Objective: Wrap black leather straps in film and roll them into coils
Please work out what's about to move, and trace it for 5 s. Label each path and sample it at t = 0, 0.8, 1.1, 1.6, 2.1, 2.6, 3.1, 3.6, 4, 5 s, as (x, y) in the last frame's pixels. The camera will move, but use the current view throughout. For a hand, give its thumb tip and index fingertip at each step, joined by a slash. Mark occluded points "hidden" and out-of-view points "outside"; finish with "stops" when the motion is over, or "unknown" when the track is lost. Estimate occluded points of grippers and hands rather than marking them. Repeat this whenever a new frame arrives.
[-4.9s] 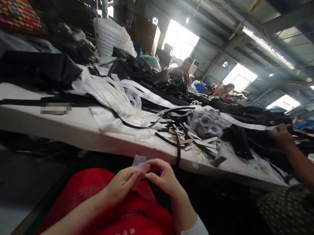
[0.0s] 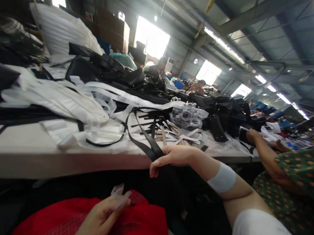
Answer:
translucent film sleeves: (119, 196) (112, 199) (112, 191) (110, 204) (111, 202) (110, 206) (104, 207) (107, 211) (110, 208) (108, 204)
black leather strap: (153, 150) (145, 167) (143, 158) (157, 152) (148, 155) (147, 155) (128, 161) (130, 163) (134, 159) (127, 165)
black leather strap: (146, 150) (143, 187) (143, 171) (161, 151) (154, 155) (151, 154) (143, 156) (145, 165) (142, 163) (129, 167)
left hand: (127, 205)/(133, 204) (114, 207)/(116, 220) (118, 196)/(117, 211) (114, 210)/(114, 222) (114, 208)/(115, 224) (113, 209)/(113, 225) (113, 201)/(107, 218) (118, 203)/(108, 217) (119, 203)/(113, 217) (111, 197)/(119, 202)
right hand: (155, 165)/(153, 172) (153, 152)/(148, 154) (125, 189)/(122, 182) (151, 153)/(149, 154) (141, 163)/(138, 163) (139, 164)/(136, 166) (138, 163)/(131, 177) (170, 135)/(158, 146) (159, 137)/(148, 148) (133, 149)/(127, 152)

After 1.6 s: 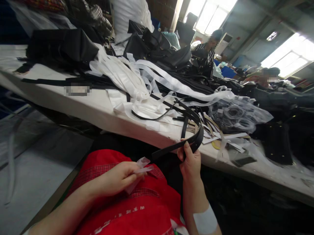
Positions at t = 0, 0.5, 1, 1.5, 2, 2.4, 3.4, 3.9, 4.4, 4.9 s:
translucent film sleeves: (141, 168) (143, 167) (142, 170) (137, 168) (138, 172) (141, 172) (141, 168) (148, 155) (145, 164) (141, 172)
black leather strap: (191, 142) (181, 142) (179, 141) (160, 140) (162, 143) (166, 140) (159, 143) (165, 131) (173, 152) (167, 150)
black leather strap: (197, 144) (187, 145) (184, 142) (176, 141) (179, 151) (176, 148) (161, 146) hidden hidden hidden
left hand: (144, 174)/(142, 183) (145, 174)/(143, 185) (144, 174)/(142, 185) (144, 167)/(138, 177) (148, 171)/(138, 177) (149, 172)/(142, 179) (144, 164)/(148, 170) (150, 150)/(152, 158) unknown
right hand: (185, 141)/(182, 141) (173, 147)/(169, 145) (170, 147)/(166, 148) (170, 145)/(160, 155) (219, 129)/(199, 138) (202, 127)/(185, 135) (167, 131)/(161, 131) (157, 131)/(144, 139) (197, 128)/(183, 128) (183, 127)/(171, 132)

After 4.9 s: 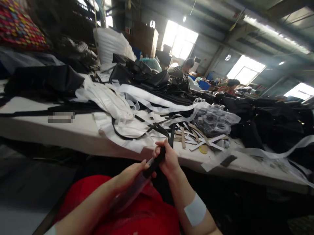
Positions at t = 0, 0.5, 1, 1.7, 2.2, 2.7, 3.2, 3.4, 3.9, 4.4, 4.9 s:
translucent film sleeves: (132, 193) (135, 185) (142, 172) (147, 171) (149, 176) (146, 183) (150, 178) (142, 184) (149, 176) (149, 167) (167, 154)
black leather strap: (155, 163) (152, 165) (151, 152) (167, 156) (164, 156) (168, 163) (165, 158) (161, 165) (160, 155) (181, 124) (203, 106)
left hand: (147, 161)/(155, 178) (141, 174)/(141, 187) (145, 158)/(145, 173) (149, 165)/(150, 179) (152, 164)/(154, 179) (147, 175)/(150, 190) (152, 165)/(152, 182) (146, 172)/(148, 186) (153, 161)/(156, 176) (171, 127)/(171, 148) (196, 105)/(192, 128)
right hand: (166, 140)/(157, 145) (164, 142)/(155, 149) (149, 145)/(143, 148) (193, 127)/(188, 128) (159, 151)/(148, 158) (198, 134)/(196, 134) (153, 154)/(145, 160) (175, 138)/(169, 142) (156, 145)/(143, 152) (176, 116)/(153, 123) (207, 80)/(168, 105)

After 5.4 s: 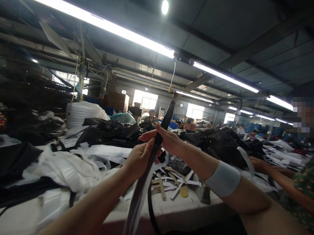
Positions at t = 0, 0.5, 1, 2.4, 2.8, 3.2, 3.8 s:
translucent film sleeves: (138, 199) (146, 205) (156, 203) (158, 189) (146, 193) (145, 189) (133, 192)
black leather strap: (151, 160) (158, 167) (166, 165) (165, 162) (153, 167) (148, 174) (133, 188)
left hand: (155, 140)/(160, 155) (168, 144)/(169, 162) (174, 146)/(175, 165) (177, 126)/(178, 144) (163, 126)/(165, 142) (159, 120)/(163, 137) (145, 123)/(149, 140)
right hand: (157, 122)/(143, 137) (179, 110)/(181, 108) (184, 107)/(181, 107) (176, 125)/(180, 124) (170, 111)/(176, 117) (159, 116)/(166, 121) (151, 149)/(149, 145)

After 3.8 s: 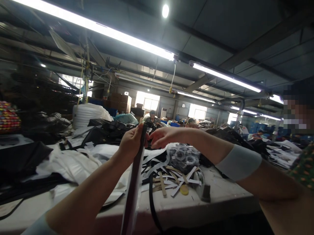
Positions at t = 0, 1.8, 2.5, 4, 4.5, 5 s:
translucent film sleeves: (134, 183) outside (124, 233) outside (113, 231) (74, 230)
black leather strap: (134, 180) outside (125, 229) outside (116, 228) outside
left hand: (145, 123)/(149, 138) outside unknown
right hand: (150, 146)/(149, 143) outside outside (117, 234)/(119, 212) (119, 230)/outside outside

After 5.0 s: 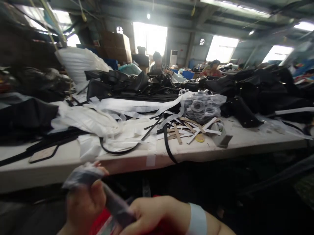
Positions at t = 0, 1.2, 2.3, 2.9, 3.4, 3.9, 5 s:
translucent film sleeves: (91, 180) (123, 196) (88, 171) (124, 188) (129, 188) (121, 179) (111, 233)
black leather strap: (98, 186) (123, 196) (90, 166) (125, 192) (131, 191) (122, 180) (111, 234)
left hand: (99, 180)/(104, 175) (117, 183)/(125, 209) (65, 170)/(89, 168) (130, 180)/(128, 180) (127, 186)/(132, 180) (107, 191)/(106, 195) (131, 202)/(131, 228)
right hand: outside (141, 173)/(138, 173) (128, 198)/(126, 205) (138, 187)/(130, 169) (136, 184)/(132, 182) (150, 165)/(148, 169) (125, 214)/(123, 196)

